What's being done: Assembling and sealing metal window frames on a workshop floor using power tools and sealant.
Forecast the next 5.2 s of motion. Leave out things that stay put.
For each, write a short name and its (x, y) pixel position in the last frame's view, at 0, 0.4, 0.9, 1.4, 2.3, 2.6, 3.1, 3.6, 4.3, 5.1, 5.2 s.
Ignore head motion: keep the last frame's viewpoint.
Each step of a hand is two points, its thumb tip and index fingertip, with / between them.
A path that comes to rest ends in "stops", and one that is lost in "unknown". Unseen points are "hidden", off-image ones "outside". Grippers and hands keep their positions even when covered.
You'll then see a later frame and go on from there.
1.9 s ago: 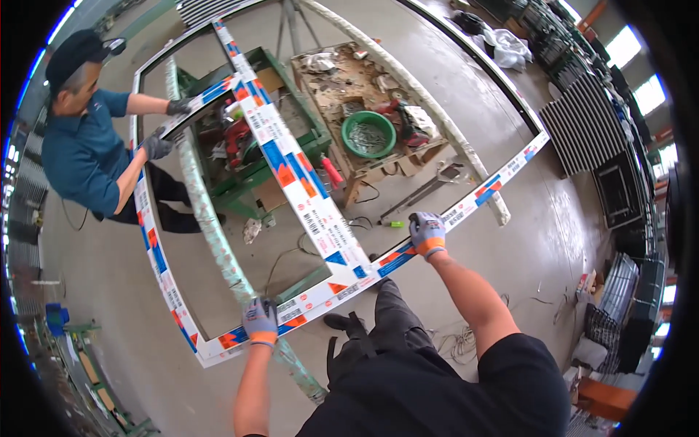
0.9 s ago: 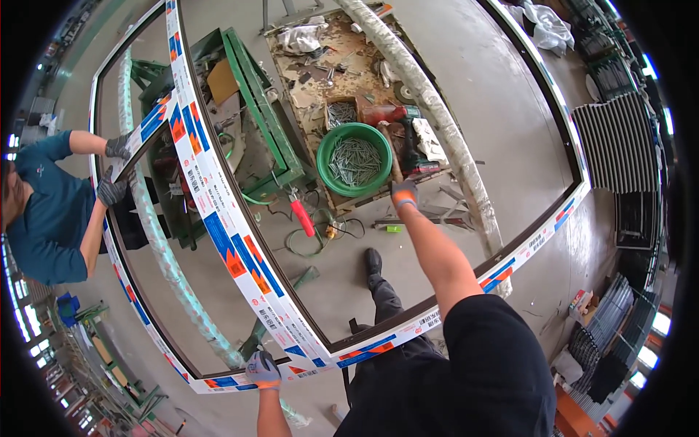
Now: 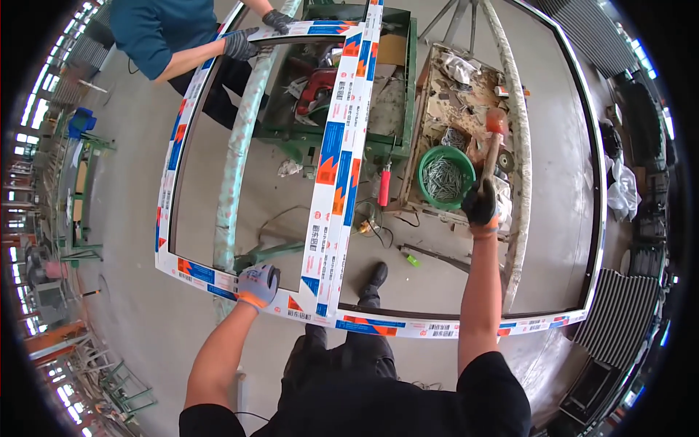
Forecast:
orange-headed mallet with wooden handle: (493, 147) (454, 281) (308, 342) (295, 320) (172, 257) (172, 257) (162, 269) (254, 232) (319, 233) (427, 197) (470, 194)
left hand: (275, 273)/(270, 269) (287, 264)/(282, 256) (277, 260)/(273, 257) (278, 270)/(273, 264) (290, 273)/(287, 262) (289, 275)/(285, 266) (293, 263)/(290, 264) (290, 277)/(286, 263) (278, 260)/(275, 256) (256, 270)/(253, 263) (257, 271)/(255, 265)
right hand: (488, 182)/(478, 187) (425, 298)/(420, 289) (329, 352)/(345, 345) (323, 335)/(340, 335) (199, 247)/(200, 234) (199, 249)/(206, 234) (190, 261)/(198, 246) (295, 248)/(301, 257) (346, 248)/(358, 244) (415, 216)/(413, 222) (452, 215)/(454, 223)

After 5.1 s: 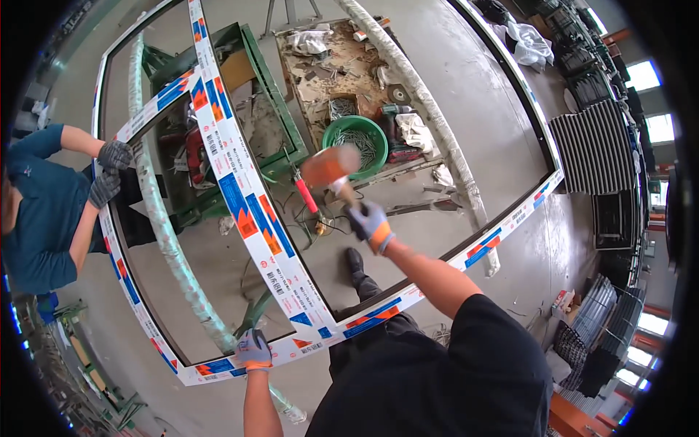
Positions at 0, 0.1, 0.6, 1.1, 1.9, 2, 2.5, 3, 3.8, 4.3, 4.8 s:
orange-headed mallet with wooden handle: (343, 189) (383, 155) (377, 108) stops
green and red cordless drill: (393, 129) (393, 129) (393, 129) (399, 124) (427, 137) (443, 165) (440, 254) (427, 267) (429, 251) (360, 320) (318, 399)
left hand: (258, 335)/(252, 331) (259, 335)/(254, 331) (253, 349)/(247, 342) (259, 350)/(253, 344) (248, 344)/(243, 339) (250, 339)/(244, 333) (336, 192)/(331, 178) (356, 170)/(344, 162) (326, 166)/(328, 165) (271, 356)/(266, 348) (255, 412)/(248, 411)
right hand: (347, 207)/(350, 212) (381, 180)/(388, 185) (381, 122)/(387, 126) (390, 134)/(410, 122) (422, 134)/(427, 127) (440, 158)/(445, 146) (436, 251)/(434, 254) (413, 271)/(421, 250) (414, 251)/(417, 246) (366, 338)/(345, 325) (315, 410)/(291, 405)

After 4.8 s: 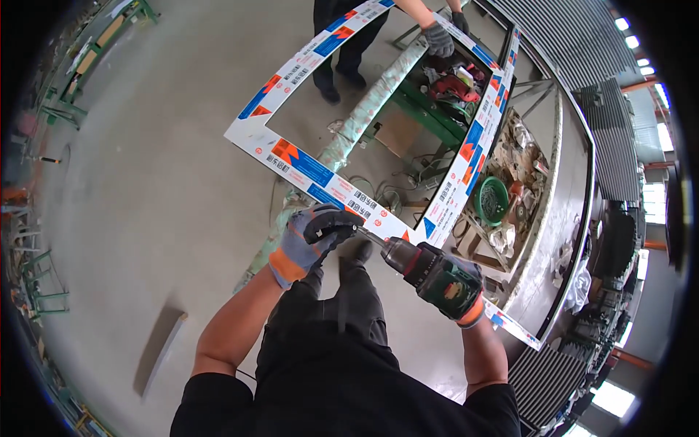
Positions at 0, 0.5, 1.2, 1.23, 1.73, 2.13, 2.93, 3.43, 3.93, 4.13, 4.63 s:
green and red cordless drill: (440, 279) (408, 270) (407, 132) (404, 133) (378, 156) (378, 153) (386, 164) (390, 168) (391, 172) (388, 166) (385, 165)
metal screw: (362, 231) (328, 247) (364, 149) (362, 155) (352, 179) (348, 182) (349, 176) stops
left hand: (340, 233)/(356, 221) (308, 249)/(323, 244) (352, 163)/(346, 155) (351, 167)/(343, 160) (340, 189)/(332, 183) (336, 193)/(328, 187) (319, 192)/(315, 178) stops
right hand: (422, 288)/(420, 261) (412, 278)/(403, 254) (412, 144)/(402, 135) (410, 143)/(399, 134) (390, 168)/(378, 162) (389, 167)/(376, 159) (394, 172)/(382, 166) (393, 174)/(387, 167) (395, 177)/(381, 171) (394, 172)/(380, 167) (389, 171)/(377, 167)

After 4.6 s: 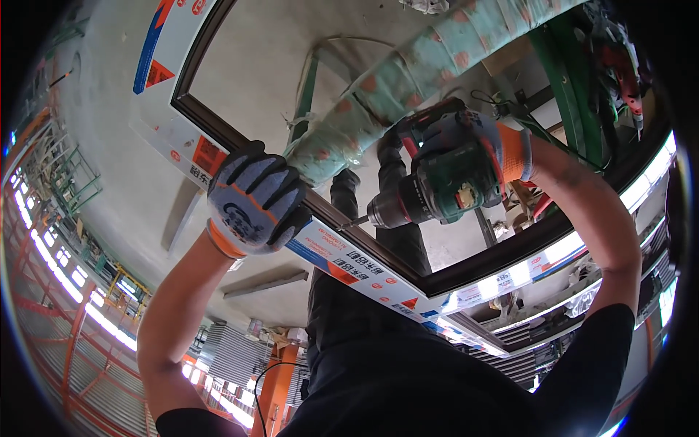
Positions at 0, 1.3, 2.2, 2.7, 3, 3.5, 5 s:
green and red cordless drill: (446, 180) (434, 179) (524, 257) (444, 392) (452, 353) (445, 275) (458, 297)
left hand: (299, 216)/(294, 188) (314, 210)/(304, 191) (307, 188)/(303, 169) (386, 352)/(415, 357) (428, 349)/(456, 338) (456, 272)/(449, 263) (462, 302)/(466, 286)
right hand: (446, 196)/(427, 179) (437, 199)/(409, 172) (499, 262)/(489, 230) (410, 389)/(440, 393) (412, 383)/(455, 370) (579, 239)/(580, 237) (543, 320)/(541, 320)

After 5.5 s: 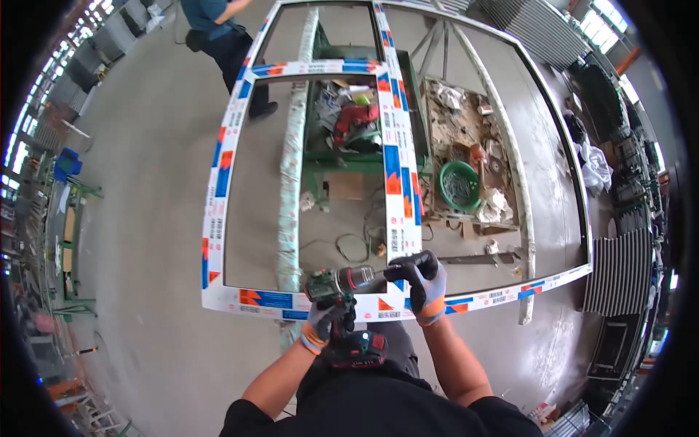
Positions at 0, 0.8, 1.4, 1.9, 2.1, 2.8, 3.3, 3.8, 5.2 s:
green and red cordless drill: (341, 306) (311, 304) (314, 262) (325, 267) (326, 265) (331, 265) stops
metal screw: (391, 270) (364, 270) (367, 225) (382, 242) stops
left hand: (345, 309)/(350, 300) (308, 310)/(320, 300) (310, 251)/(327, 262) (325, 260)/(338, 274) (328, 260)/(339, 273) (334, 260)/(343, 274) (335, 261)/(344, 270) (335, 260)/(344, 270) (335, 263)/(341, 276)
right hand: (407, 266)/(406, 269) (370, 258)/(370, 262) (392, 176)/(415, 152) stops

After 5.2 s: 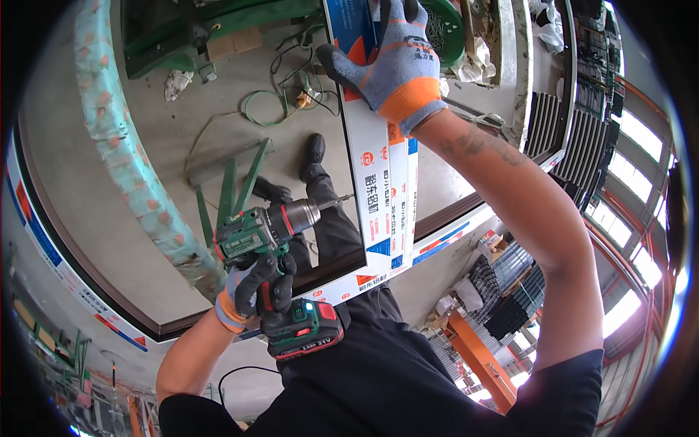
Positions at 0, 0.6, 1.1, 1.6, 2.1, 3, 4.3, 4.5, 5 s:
green and red cordless drill: (269, 260) (274, 258) (279, 255) (283, 249) (304, 323) (509, 181) (418, 341) (354, 360) (331, 353)
metal screw: hidden hidden hidden hidden hidden hidden (272, 409) (259, 413) (219, 402)
left hand: (270, 258)/(286, 264) (282, 255)/(297, 261) (286, 249)/(304, 261) (286, 243)/(311, 245) (331, 344)/(301, 264) (427, 43)/(422, 34) (303, 405)/(291, 399) (245, 418)/(247, 412) (227, 403)/(230, 393)
right hand: (331, 50)/outside (322, 59)/(382, 15) (331, 54)/outside (329, 51)/outside (318, 48)/outside (505, 185)/(500, 162) (419, 340)/(392, 348) (364, 356)/(326, 364) (340, 344)/(290, 364)

